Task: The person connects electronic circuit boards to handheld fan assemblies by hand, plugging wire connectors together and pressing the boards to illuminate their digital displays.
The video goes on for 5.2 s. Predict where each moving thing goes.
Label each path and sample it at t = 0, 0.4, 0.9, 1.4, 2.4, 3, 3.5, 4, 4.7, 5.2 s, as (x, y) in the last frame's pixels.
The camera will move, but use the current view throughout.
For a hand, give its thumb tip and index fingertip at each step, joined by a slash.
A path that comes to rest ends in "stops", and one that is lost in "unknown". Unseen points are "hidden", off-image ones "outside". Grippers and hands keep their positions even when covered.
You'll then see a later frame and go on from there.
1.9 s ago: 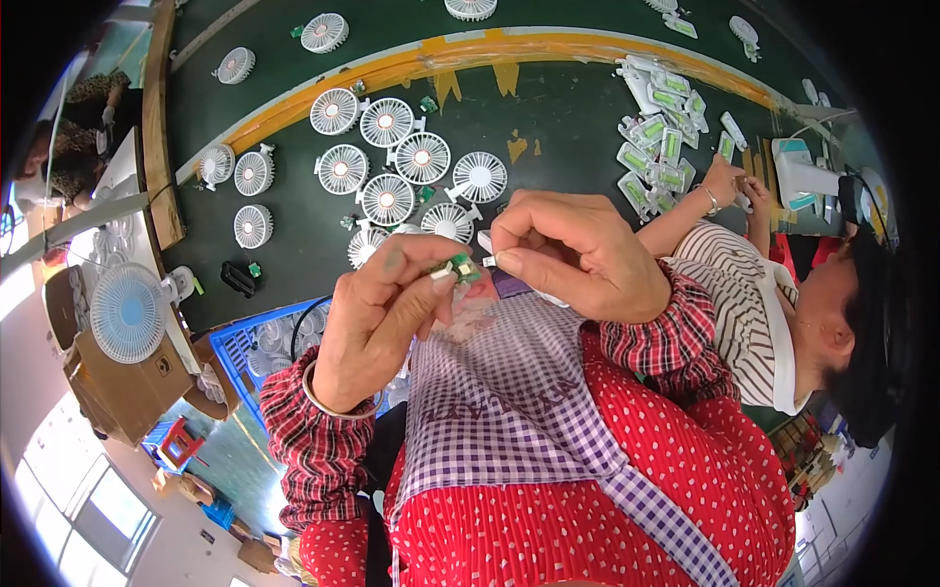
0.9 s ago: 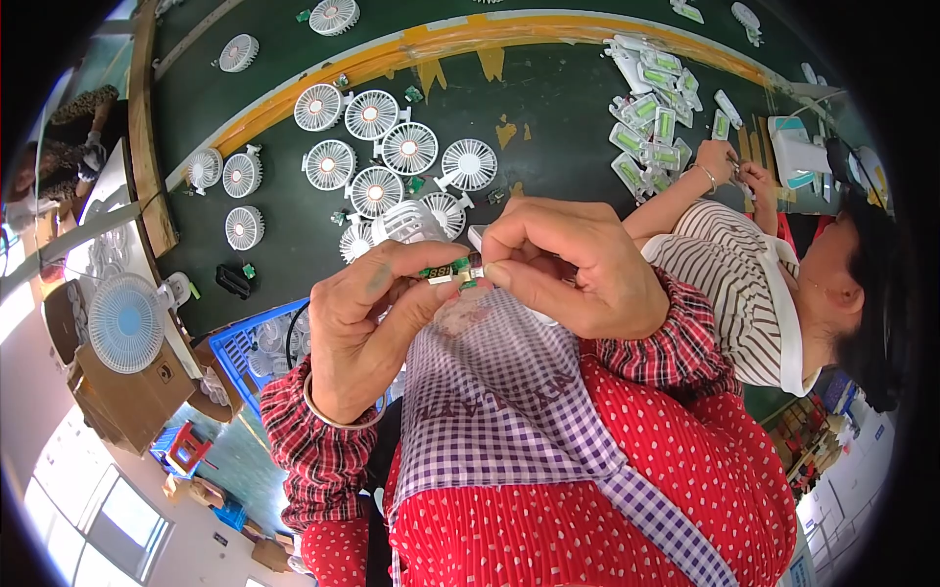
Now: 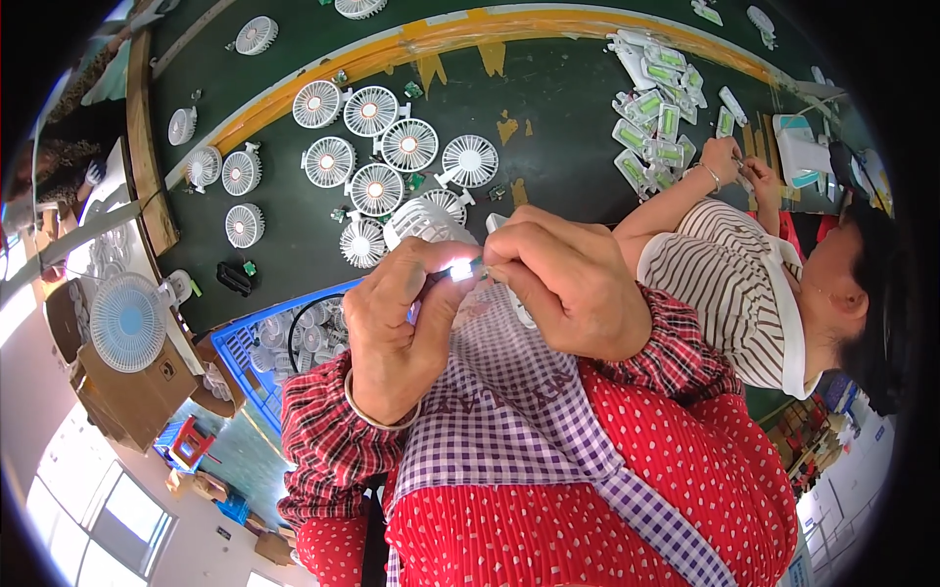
white round fan head: (426, 227) (468, 181) outside hidden hidden hidden hidden hidden hidden hidden
white fan handle with green battery: (517, 302) (560, 262) outside hidden outside stops
white round fan head: (360, 4) (360, 4) (360, 4) (360, 4) (575, 107) (479, 83) (510, 113) (513, 90) (441, 120) (452, 237)
white fan handle with green battery: hidden hidden hidden hidden hidden hidden (697, 66) (684, 54) (562, 128) (528, 190)
small green circuit board: (460, 270) (474, 209) outside hidden hidden hidden hidden hidden hidden hidden
small green circuit board: hidden outside outside outside (439, 65) (371, 166) (427, 215) (431, 202) (464, 171) (456, 195)
left hand: (460, 279)/(465, 259) (470, 219)/(458, 161) (533, 33)/outside outside (506, 11)/(519, 18) (482, 110)/(479, 89) (496, 156)/(497, 140) (499, 120)/(498, 107) (476, 172)/(489, 143) (469, 211)/(473, 187)
right hand: (502, 268)/(507, 253) (503, 225)/(510, 206) outside outside (540, 149)/(573, 80) (562, 149)/(571, 126) (694, 57)/(694, 53) (684, 52)/(687, 51) (551, 132)/(554, 115) (518, 193)/(512, 181)

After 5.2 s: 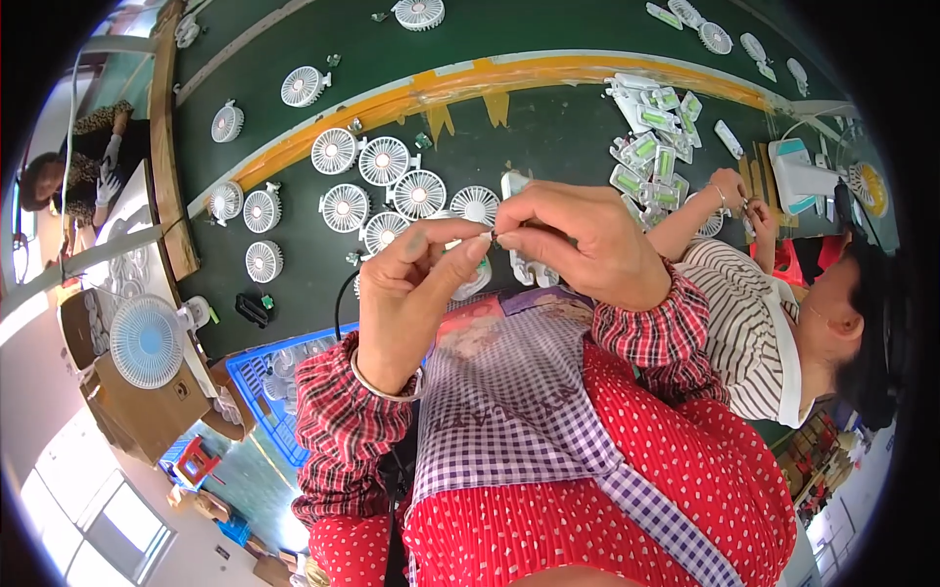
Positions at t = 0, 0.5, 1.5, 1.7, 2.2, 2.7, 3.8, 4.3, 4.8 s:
white round fan head: (464, 271) (445, 247) (442, 259) (456, 264) (454, 261) (450, 259) (453, 268) (506, 218) outside
white fan handle with green battery: (523, 235) (493, 216) (539, 318) (543, 323) (543, 333) (544, 340) (522, 334) (524, 301) outside
small green circuit board: (467, 242) (455, 262) (468, 286) (472, 294) (469, 307) (463, 320) (461, 329) (462, 269) (545, 8)
left hand: (477, 252)/(480, 233) (465, 269)/(465, 260) (458, 293)/(463, 269) (466, 296)/(468, 273) (475, 309)/(470, 284) (472, 316)/(469, 296) (478, 314)/(469, 299) (487, 265)/(470, 225) (483, 73)/(466, 41)
right hand: (515, 237)/(510, 228) (495, 266)/(499, 243) (508, 289)/(509, 285) (507, 292)/(509, 289) (514, 301)/(515, 295) (514, 309)/(515, 302) (515, 310)/(516, 297) (522, 262)/(525, 248) outside

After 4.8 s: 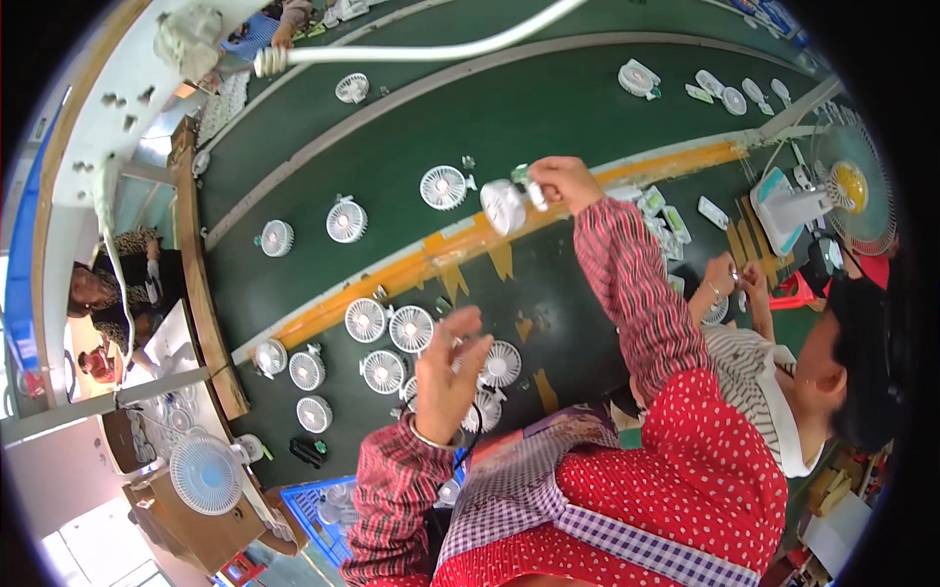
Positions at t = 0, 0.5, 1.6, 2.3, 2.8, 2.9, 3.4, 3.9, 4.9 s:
white round fan head: (502, 207) (544, 82) (643, 147) (643, 147) hidden hidden hidden hidden hidden
white fan handle with green battery: (535, 192) hidden (624, 141) (624, 141) (624, 141) (624, 141) (624, 141) (624, 141) hidden
white round fan head: (444, 186) (444, 186) (490, 341) (507, 416) (494, 396) (498, 390) (501, 425) (507, 443) (458, 419)
white fan handle with green battery: hidden hidden hidden (651, 275) (533, 398) (535, 419) (532, 435) (515, 423) (522, 460)
white fan handle with green battery: hidden hidden hidden hidden (471, 323) (450, 337) stops
small green circuit board: (467, 163) hidden (478, 355) (485, 410) (500, 400) (503, 398) (514, 394) (499, 405) (483, 431)
left hand: (492, 346)/(476, 317) (488, 284)/(482, 273) (547, 353)/(548, 344) (546, 424)/(543, 417) (520, 429)/(516, 417) (517, 432)/(512, 420) (519, 443)/(514, 429) (508, 452)/(509, 440) (498, 469)/(495, 457)
right hand: (535, 175)/(532, 178) (557, 109)/(562, 106) (547, 367)/(546, 364) (646, 272)/(645, 267) (554, 382)/(549, 379) (545, 399)/(539, 396) (533, 424)/(525, 416) (532, 452)/(528, 449) (517, 463)/(513, 459)

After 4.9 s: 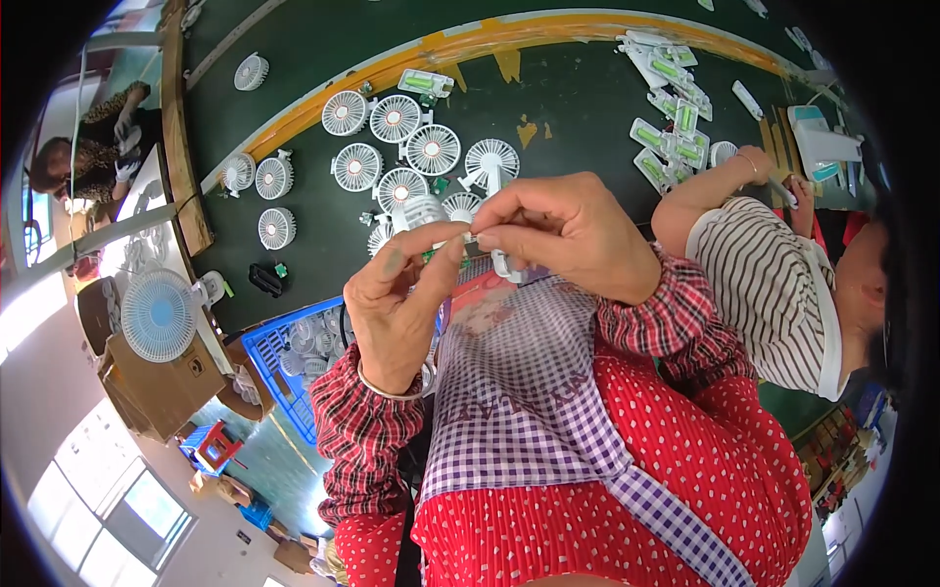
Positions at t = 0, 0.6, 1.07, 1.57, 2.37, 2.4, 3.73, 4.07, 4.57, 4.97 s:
white round fan head: (421, 220) (446, 218) (446, 223) (454, 230) (462, 231) (465, 231) (484, 124) outside outside outside
white fan handle with green battery: (502, 242) (510, 175) (528, 183) (532, 186) (551, 189) (552, 191) (542, 110) outside outside outside
white round fan head: (251, 72) (251, 72) (251, 72) (251, 72) (251, 72) (251, 72) (251, 72) (251, 72) (251, 72) outside
small green circuit board: (452, 242) (455, 251) (467, 263) (472, 270) (484, 270) (484, 269) (537, 50) hidden hidden hidden
small green circuit board: hidden hidden hidden hidden hidden hidden outside outside outside (366, 27)
left hand: (457, 254)/(454, 232) (443, 261)/(451, 237) (449, 275)/(446, 245) (468, 286)/(457, 256) (484, 278)/(480, 262) (484, 279)/(479, 261) (495, 145)/(451, 84) (399, 92)/(393, 78) (381, 80)/(381, 68) (324, 131)/(332, 122)
right hand: (492, 244)/(486, 239) (499, 239)/(495, 222) (507, 266)/(503, 247) (517, 282)/(509, 257) (520, 290)/(518, 262) (518, 289)/(517, 262) (556, 45)/(550, 51) outside outside outside

